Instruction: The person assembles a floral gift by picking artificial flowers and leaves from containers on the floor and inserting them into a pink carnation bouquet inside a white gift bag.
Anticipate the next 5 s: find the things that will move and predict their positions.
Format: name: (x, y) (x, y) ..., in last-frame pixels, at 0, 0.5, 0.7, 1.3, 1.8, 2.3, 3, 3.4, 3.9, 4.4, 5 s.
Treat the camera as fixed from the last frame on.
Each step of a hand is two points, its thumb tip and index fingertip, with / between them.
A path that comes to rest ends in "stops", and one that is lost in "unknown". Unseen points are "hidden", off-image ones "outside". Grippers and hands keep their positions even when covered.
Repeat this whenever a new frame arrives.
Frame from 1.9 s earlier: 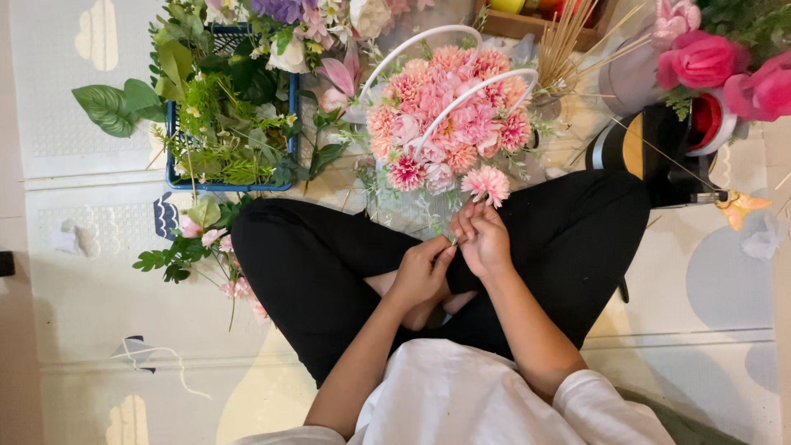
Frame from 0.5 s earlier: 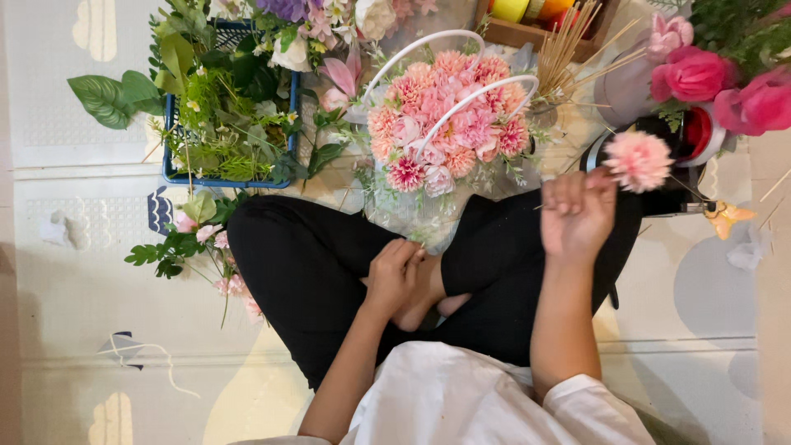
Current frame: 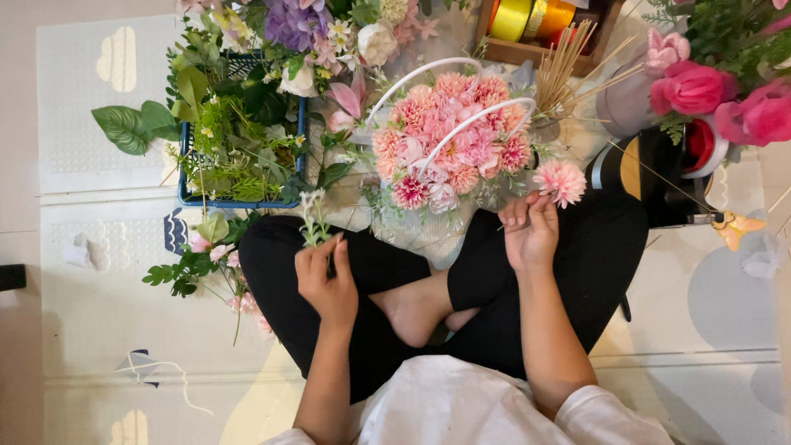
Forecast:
white gift bag with pink carnation bouquet: (451, 142) (445, 135) (442, 139) (410, 202) (418, 193) (423, 146) (421, 158) stops
single pink carnation stem: (560, 183) (548, 124) (508, 165) (359, 327) (386, 302) (462, 194) (641, 268) (575, 298) (571, 381) (505, 384) (529, 379)
green sprig with small white blossoms: (314, 220) (332, 183) (356, 183) (332, 167) (323, 144) (318, 108) (325, 263) (373, 300) (378, 308) (384, 327) (403, 332)
left hand: (341, 240)/(340, 237) (371, 213)/(355, 195) (403, 220)/(381, 200) (339, 192)/(348, 180) (341, 172)/(359, 178) (338, 147)/(321, 124) (351, 272)/(358, 268) (361, 291)/(367, 299) (358, 311)/(366, 313) (378, 354)/(388, 359) (399, 354)/(407, 365)
right hand: (546, 196)/(528, 200) (519, 138)/(533, 122) (493, 166)/(500, 167) (364, 285)/(351, 269) (389, 277)/(364, 265) (437, 196)/(458, 179) (555, 277)/(548, 262) (509, 294)/(502, 280) (493, 358)/(508, 347) (445, 347)/(444, 347) (457, 355)/(467, 353)

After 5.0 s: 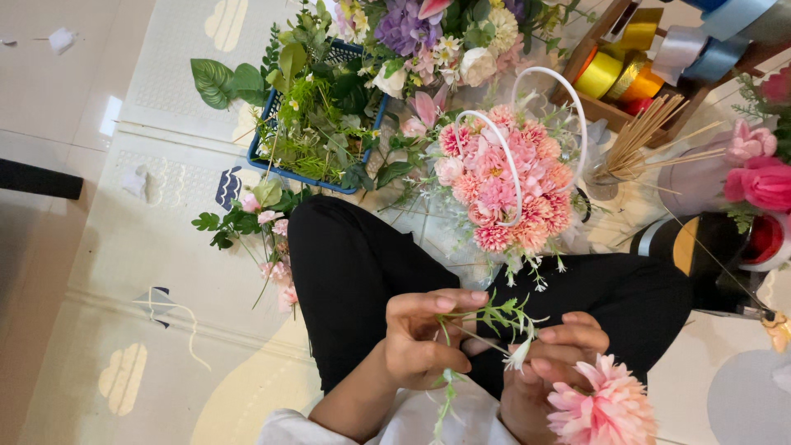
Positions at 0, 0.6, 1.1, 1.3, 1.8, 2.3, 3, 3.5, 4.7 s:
single pink carnation stem: (602, 405) (611, 412) (614, 385) (611, 393) (622, 386) (618, 394) (615, 385) (613, 381) (580, 334)
green sprig with small white blossoms: (476, 331) (482, 336) (488, 338) (485, 336) (507, 330) (494, 328) (497, 326) (496, 325) (500, 298)
left hand: (470, 351)/(470, 364) (475, 362)/(470, 370) (483, 361)/(478, 323) (465, 333)/(436, 307) (456, 314)/(463, 305) (454, 298)/(460, 288) (457, 300)/(461, 295) (455, 299)/(459, 294) (450, 281)/(447, 279)
right hand: (531, 366)/(537, 367) (537, 370)/(540, 376) (538, 359)/(541, 349) (539, 360)/(543, 354) (556, 351)/(562, 343) (553, 354)/(559, 353) (551, 349)/(557, 349) (551, 346)/(555, 341) (519, 338)/(541, 301)

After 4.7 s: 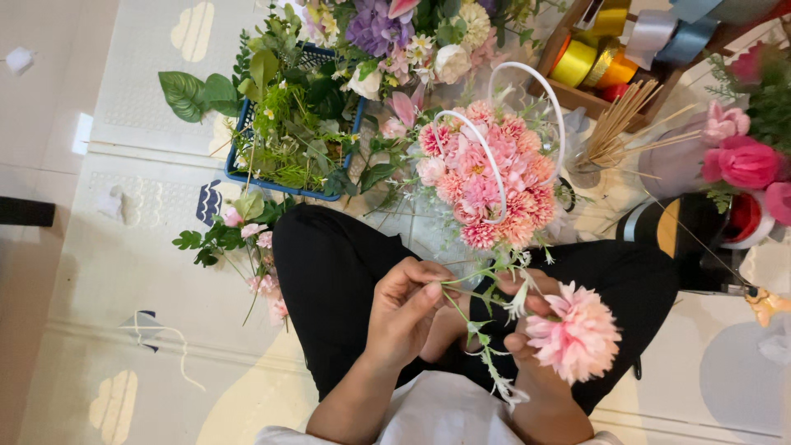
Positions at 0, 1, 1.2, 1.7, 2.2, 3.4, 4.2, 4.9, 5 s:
single pink carnation stem: (572, 333) (542, 304) (533, 301) (485, 301) (465, 298) (433, 276) (556, 347) (641, 215) (644, 212)
green sprig with small white blossoms: (489, 303) (466, 284) (464, 277) (469, 271) (477, 263) (471, 280) (588, 370) (656, 253) (660, 250)
left hand: (437, 290)/(434, 287) (426, 271)/(426, 267) (419, 270)/(417, 268) (428, 282)/(429, 276) (441, 291)/(441, 289) (429, 274)/(440, 260) (545, 318)/(552, 332) (558, 208)/(555, 154) (542, 181)/(562, 166)
right hand: (511, 340)/(531, 302) (516, 310)/(522, 263) (510, 315)/(570, 299) (484, 316)/(499, 319) (464, 311)/(474, 313) (479, 328)/(462, 324) (526, 315)/(535, 300) (597, 220)/(603, 212) (600, 218)/(601, 212)

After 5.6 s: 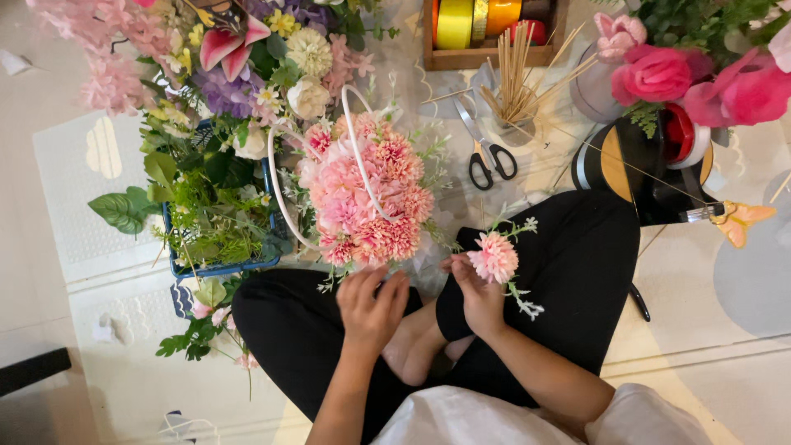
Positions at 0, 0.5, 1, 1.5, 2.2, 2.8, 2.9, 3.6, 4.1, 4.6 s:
white gift bag with pink carnation bouquet: (368, 192) (363, 183) (357, 170) (359, 169) (357, 172) stops
single pink carnation stem: (493, 257) (507, 252) (458, 226) (458, 227) (440, 226) (446, 236) (434, 235) (406, 232) (398, 230) (398, 224)
green sprig with small white blossoms: (517, 282) (520, 281) (486, 249) (485, 246) (470, 253) (472, 260) (460, 258) (437, 250) (430, 245) (429, 236)
left hand: (407, 281)/(401, 273) (403, 240)/(405, 220) (387, 231)/(393, 206) (377, 226)/(394, 220) (381, 236)/(385, 222) (400, 236)/(386, 220) (400, 236)/(387, 221) (381, 238)/(379, 228) (376, 243)/(378, 229) (404, 238)/(387, 227)
right hand: (454, 266)/(451, 259) (467, 258)/(462, 250) (423, 235)/(420, 239) (423, 234)/(417, 236) (406, 234)/(416, 218) (419, 241)/(432, 237) (420, 243)/(436, 235) (395, 226)/(409, 217) (390, 227)/(399, 214) (392, 226)/(397, 212)

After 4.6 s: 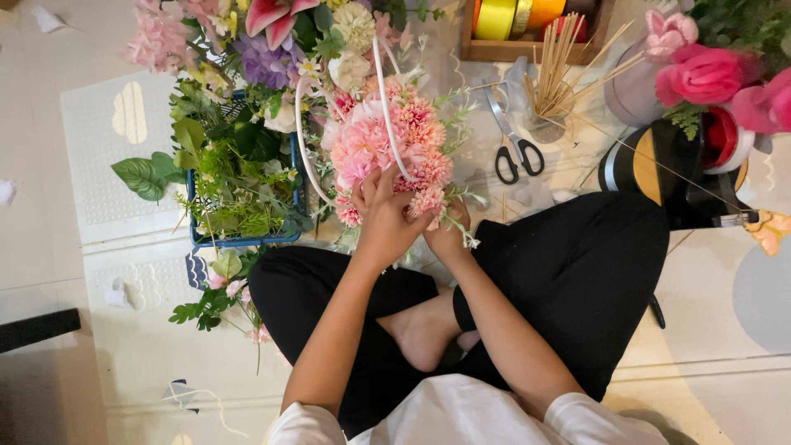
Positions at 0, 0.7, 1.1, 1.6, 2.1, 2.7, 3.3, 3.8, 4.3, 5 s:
white gift bag with pink carnation bouquet: (388, 146) (395, 145) (396, 144) (394, 141) (393, 142) (386, 155) stops
green sprig with small white blossoms: (456, 218) (463, 215) (463, 215) (454, 209) (453, 210) (452, 200) hidden hidden hidden hidden
left hand: (436, 214)/(418, 203) (436, 214)/(424, 207) (436, 214)/(426, 204) (428, 213)/(419, 202) (423, 212)/(420, 202) (432, 229)/(413, 212) (418, 243)/(418, 244) (402, 254)/(390, 253) (419, 234)/(419, 220) (421, 248)/(403, 228)
right hand: (420, 204)/(427, 190) (432, 213)/(443, 197) (431, 211)/(440, 199) (429, 211)/(429, 210) (430, 215)/(433, 204) (501, 232)/(488, 219) (446, 227)/(443, 221) (469, 224)/(458, 208) (436, 232)/(436, 230) (450, 223)/(450, 227)

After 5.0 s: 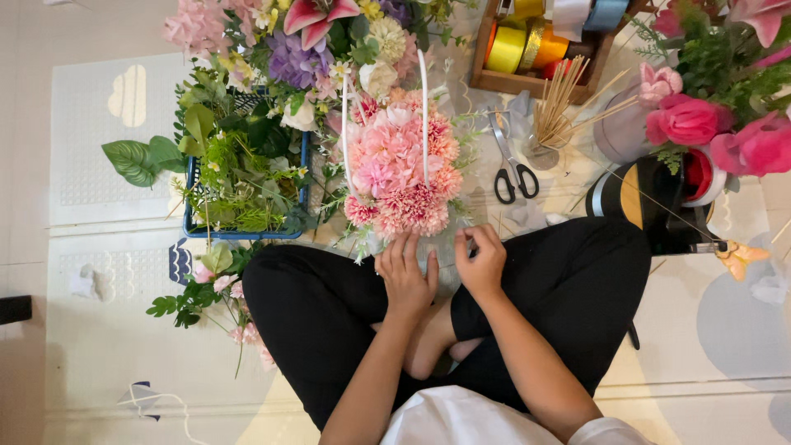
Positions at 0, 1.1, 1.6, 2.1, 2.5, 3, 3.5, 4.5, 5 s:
white gift bag with pink carnation bouquet: (402, 166) (402, 166) (421, 190) (429, 199) (433, 198) (441, 199) (429, 202) (438, 196) (432, 196)
left hand: (433, 253)/(418, 231) (378, 244)/(351, 226) (457, 269)/(433, 241) (378, 230)/(355, 192) (400, 262)/(358, 236) (423, 232)/(403, 163) (422, 215)/(371, 155) (394, 160)/(394, 151) (349, 209)/(354, 155)
right hand: (460, 231)/(460, 235) (461, 233)/(462, 211) (493, 194)/(492, 174) (450, 273)/(486, 245) (473, 227)/(499, 203) (461, 177)/(503, 128) (466, 179)/(503, 124) (407, 153)/(401, 124) (526, 139)/(500, 100)

